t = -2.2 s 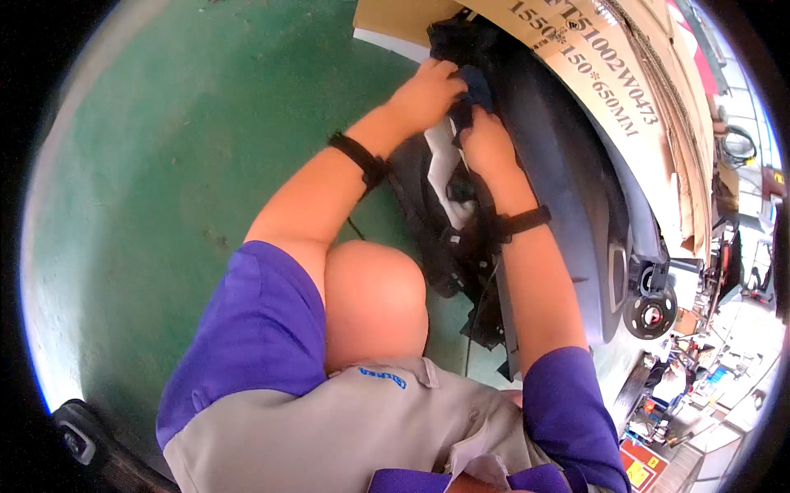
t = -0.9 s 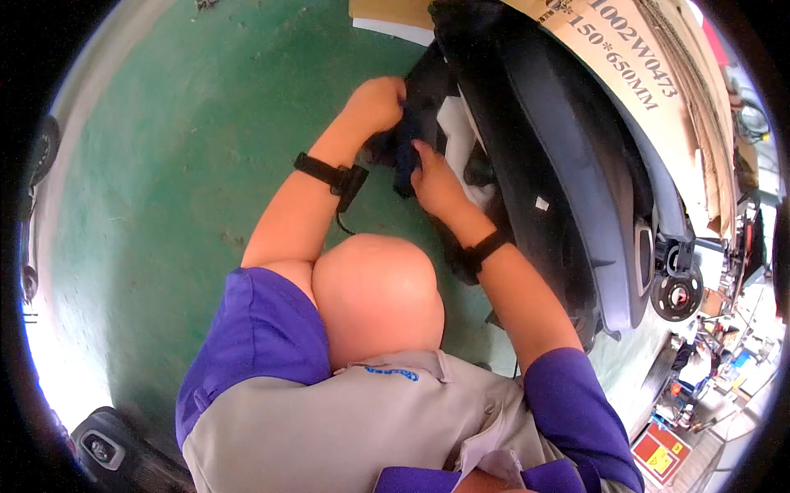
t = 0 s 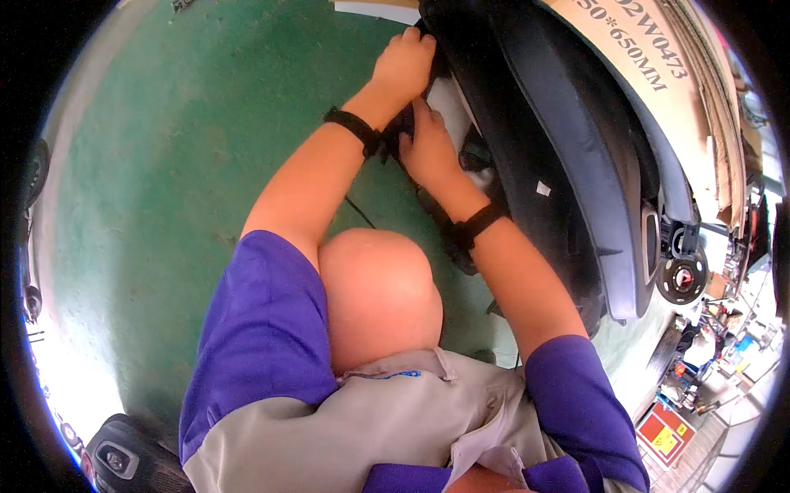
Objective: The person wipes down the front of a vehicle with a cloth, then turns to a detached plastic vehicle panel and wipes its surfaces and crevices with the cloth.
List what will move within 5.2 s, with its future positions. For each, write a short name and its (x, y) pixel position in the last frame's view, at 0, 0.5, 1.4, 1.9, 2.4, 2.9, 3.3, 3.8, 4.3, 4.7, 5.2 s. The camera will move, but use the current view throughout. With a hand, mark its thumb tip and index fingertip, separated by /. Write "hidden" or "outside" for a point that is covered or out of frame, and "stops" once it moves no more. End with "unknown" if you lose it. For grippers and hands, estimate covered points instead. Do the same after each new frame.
dark blue cloth: (405, 116) (401, 114) (414, 166) (411, 148) (417, 182) (434, 186) (435, 197) (446, 219) (470, 217) (459, 205) (467, 208)
left hand: (425, 59)/(427, 41) (416, 56)/(415, 55) (413, 129)/(404, 121) (419, 118)/(405, 102) (427, 163)/(414, 144) (434, 179)/(431, 159) (437, 188)/(438, 171) (441, 217)/(447, 202) (474, 213)/(477, 198) (456, 201)/(461, 182) (460, 212)/(473, 185)
right hand: (405, 138)/(417, 97) (411, 139)/(409, 100) (437, 190)/(425, 165) (415, 174)/(411, 146) (457, 205)/(446, 174) (449, 220)/(442, 208) (455, 246)/(445, 222) (459, 259)/(453, 240) (475, 241)/(493, 218) (473, 227)/(483, 204) (476, 221)/(486, 195)

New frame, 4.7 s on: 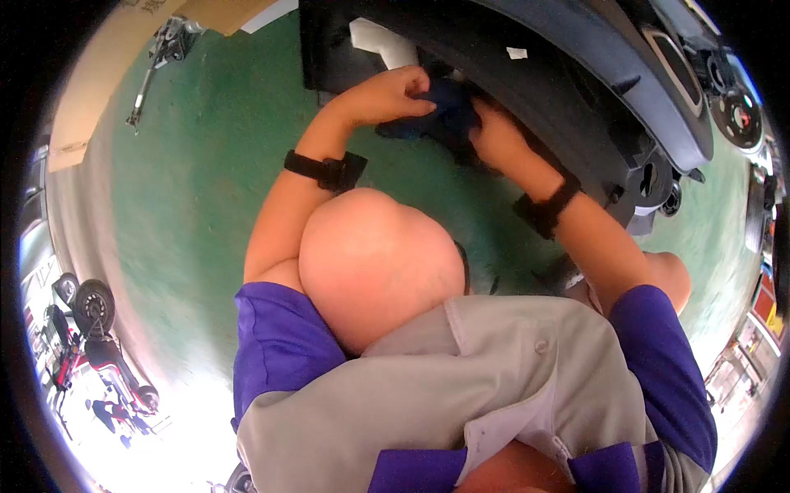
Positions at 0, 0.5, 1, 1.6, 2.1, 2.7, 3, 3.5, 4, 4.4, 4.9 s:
dark blue cloth: (444, 113) (457, 113) (440, 152) (448, 148) (449, 156) (446, 151) (443, 145) (453, 155) (447, 160) (456, 148) (472, 132)
left hand: (432, 111)/(431, 91) (445, 119)/(446, 88) (406, 152)/(437, 138) (428, 157)/(452, 139) (435, 157)/(450, 138) (437, 153)/(450, 131) (443, 145)/(452, 123) (447, 153)/(457, 132) (436, 162)/(449, 143) (439, 146)/(457, 127) (445, 106)/(466, 89)
right hand: (474, 128)/(473, 101) (477, 121)/(474, 91) (490, 179)/(470, 136) (482, 157)/(484, 135) (485, 161)/(488, 135) (482, 153)/(482, 130) (488, 146)/(491, 126) (492, 157)/(493, 127) (474, 182)/(476, 173) (492, 149)/(493, 144) (516, 189)/(521, 160)

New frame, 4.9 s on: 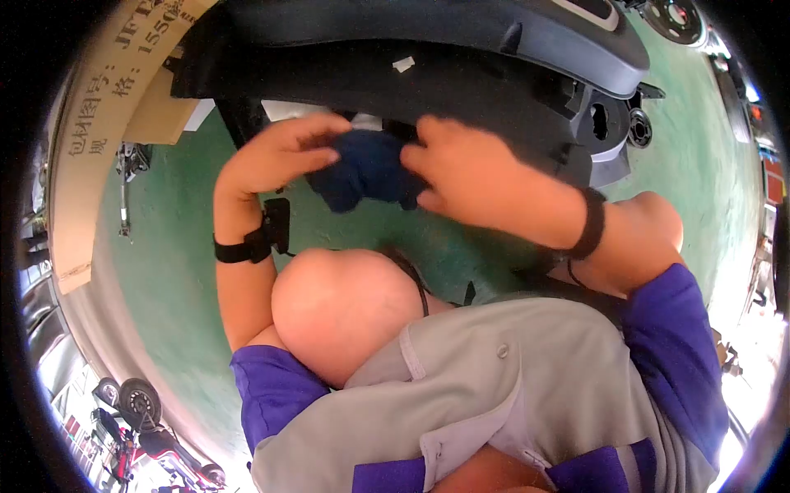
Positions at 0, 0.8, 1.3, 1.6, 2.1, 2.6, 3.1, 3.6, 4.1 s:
dark blue cloth: (365, 168) (428, 121) (557, 149) (506, 119) (523, 128) (509, 118) (556, 133) (556, 113) (571, 124)
left hand: (333, 156)/(350, 129) (423, 110)/(426, 98) (534, 156)/(548, 128) (494, 107)/(497, 88) (518, 117)/(538, 100) (496, 140)/(494, 111) (534, 148)/(549, 118) (531, 118)/(538, 95) (543, 137)/(547, 119)
right hand: (427, 199)/(422, 170) (481, 111)/(461, 104) (605, 136)/(596, 130) (550, 116)/(527, 91) (568, 128)/(555, 123) (549, 140)/(523, 127) (590, 137)/(576, 129) (594, 126)/(582, 106) (592, 124)/(588, 107)

